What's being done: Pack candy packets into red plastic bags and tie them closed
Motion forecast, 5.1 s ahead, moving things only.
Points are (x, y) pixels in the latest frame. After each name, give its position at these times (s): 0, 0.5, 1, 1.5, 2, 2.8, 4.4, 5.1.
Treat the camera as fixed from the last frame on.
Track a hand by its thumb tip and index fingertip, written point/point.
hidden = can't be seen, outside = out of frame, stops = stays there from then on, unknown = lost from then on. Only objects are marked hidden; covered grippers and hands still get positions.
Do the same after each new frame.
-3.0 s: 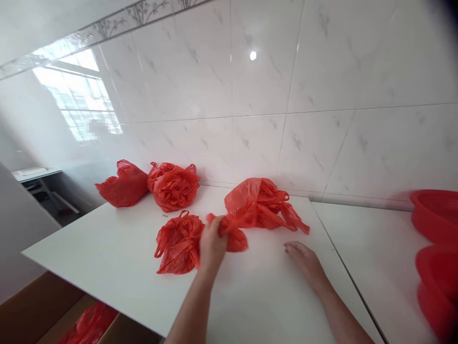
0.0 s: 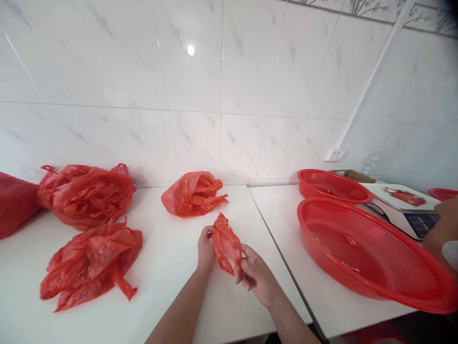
red plastic bag with loop handles: (227, 247) (215, 247) (221, 228) (239, 226) (244, 217) (226, 219) (220, 258) (230, 261)
right hand: (242, 258)/(232, 248) (211, 278)/(207, 269) (222, 237)/(227, 219) (263, 221)/(269, 220) (249, 224)/(264, 204) (228, 248)/(225, 245) (252, 259)/(240, 257) (279, 233)/(277, 227)

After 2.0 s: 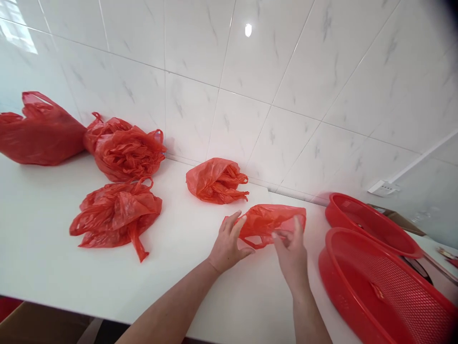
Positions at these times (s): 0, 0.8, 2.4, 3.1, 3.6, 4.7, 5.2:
red plastic bag with loop handles: (270, 224) (249, 218) (232, 255) (242, 263) (242, 263) (244, 256) (253, 254)
red plastic colander basket: (383, 291) (383, 291) (383, 291) (383, 291) (383, 291) (383, 291) (414, 306)
left hand: (253, 249)/(246, 217) (238, 232)/(237, 210) (221, 255)/(225, 250) (221, 268)/(233, 252) (219, 283)/(240, 258) (238, 254)/(244, 243) (230, 227)/(229, 221)
right hand: (276, 233)/(296, 217) (244, 249)/(241, 244) (265, 269)/(251, 261) (310, 256)/(307, 248) (264, 251)/(265, 254) (254, 254)/(252, 238) (367, 324)/(366, 303)

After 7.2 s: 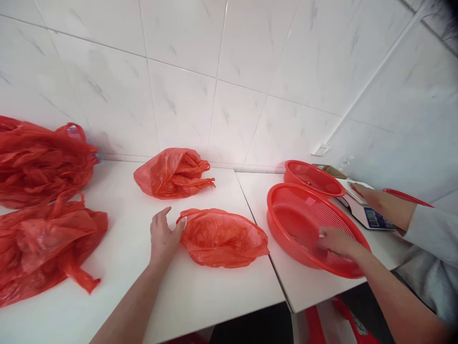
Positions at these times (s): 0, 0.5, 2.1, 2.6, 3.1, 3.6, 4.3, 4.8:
red plastic bag with loop handles: (222, 239) (215, 237) (222, 236) (223, 237) (218, 236) (222, 236) (207, 215) (209, 222)
handful of red candy packets: (321, 244) (231, 222) (224, 233) (224, 233) (224, 233) (224, 233) hidden hidden
red candy packet: hidden (299, 235) hidden (304, 222) (202, 231) (202, 231) hidden hidden
left hand: (183, 218)/(172, 207) (189, 219)/(179, 210) (189, 220)/(180, 211) (189, 220)/(181, 211) (187, 221)/(181, 211) (185, 213)/(180, 204) (162, 157)/(145, 138) (148, 214)/(124, 181)
right hand: (319, 237)/(326, 239) (228, 224)/(229, 218) unknown

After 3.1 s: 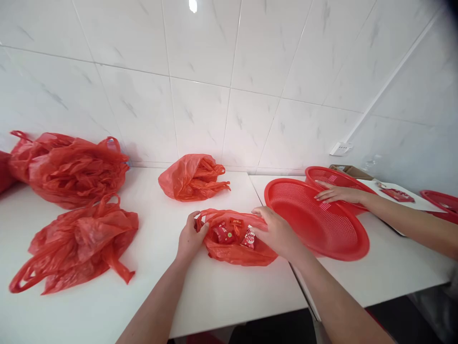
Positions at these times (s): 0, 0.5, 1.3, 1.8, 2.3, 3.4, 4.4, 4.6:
red plastic bag with loop handles: (236, 238) (240, 238) (228, 217) (228, 224) (225, 230) (221, 227) (226, 233) (225, 238)
left hand: (207, 222)/(200, 213) (205, 214)/(199, 206) (190, 164)/(175, 148) (176, 215)/(156, 185) unknown
right hand: (255, 229)/(252, 218) (274, 251)/(276, 235) (292, 201)/(298, 204) (272, 230)/(279, 205) (244, 229)/(241, 232) (245, 206)/(243, 205) (249, 206)/(245, 207) (239, 209)/(239, 216)

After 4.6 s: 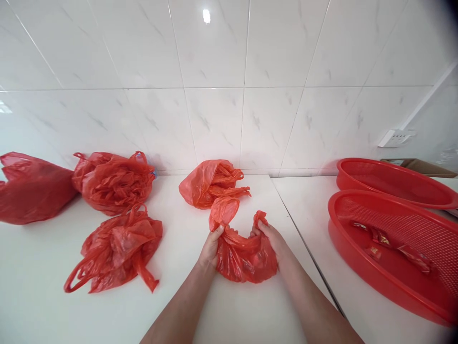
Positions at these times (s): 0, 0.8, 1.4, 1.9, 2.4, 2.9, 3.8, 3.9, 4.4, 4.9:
red plastic bag with loop handles: (245, 253) (245, 260) (250, 264) (247, 263) (250, 262) (250, 260) (252, 235) (244, 244) (214, 242) (164, 257)
left hand: (224, 225)/(225, 228) (239, 231)/(241, 235) (244, 237)/(246, 232) (238, 232)/(236, 236) (243, 240)/(240, 243) (238, 236)/(235, 239) (231, 232)/(219, 215) (247, 246)/(231, 216) (198, 244)/(201, 236) (145, 254)/(123, 225)
right hand: (260, 221)/(260, 228) (244, 233)/(239, 230) (248, 226)/(250, 237) (247, 240)/(245, 227) (253, 234)/(252, 235) (263, 222)/(260, 219) (262, 221)/(259, 218) (247, 232)/(245, 229) (253, 222)/(251, 219) (249, 226)/(248, 223)

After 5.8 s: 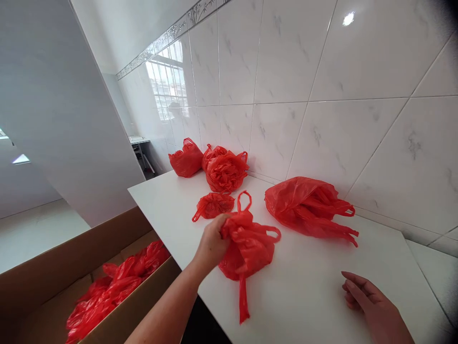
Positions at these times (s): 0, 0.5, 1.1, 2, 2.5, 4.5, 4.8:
small knotted red plastic bag: (240, 229) (213, 208) (233, 230) (218, 216) (221, 216) hidden hidden
red plastic bag with loop handles: (249, 251) (245, 248) (270, 266) (225, 224) (226, 224) hidden hidden
left hand: (227, 236)/(238, 223) (205, 221)/(209, 202) (255, 271)/(248, 236) (217, 211)/(216, 207) (216, 217)/(213, 216) (230, 208)/(230, 195) (297, 227)/(297, 208)
right hand: (346, 281)/(343, 275) (346, 279)/(343, 274) (346, 279)/(342, 274) (346, 280)/(342, 274) (346, 282)/(343, 276) (328, 244)/(342, 224) (327, 243)/(342, 223)

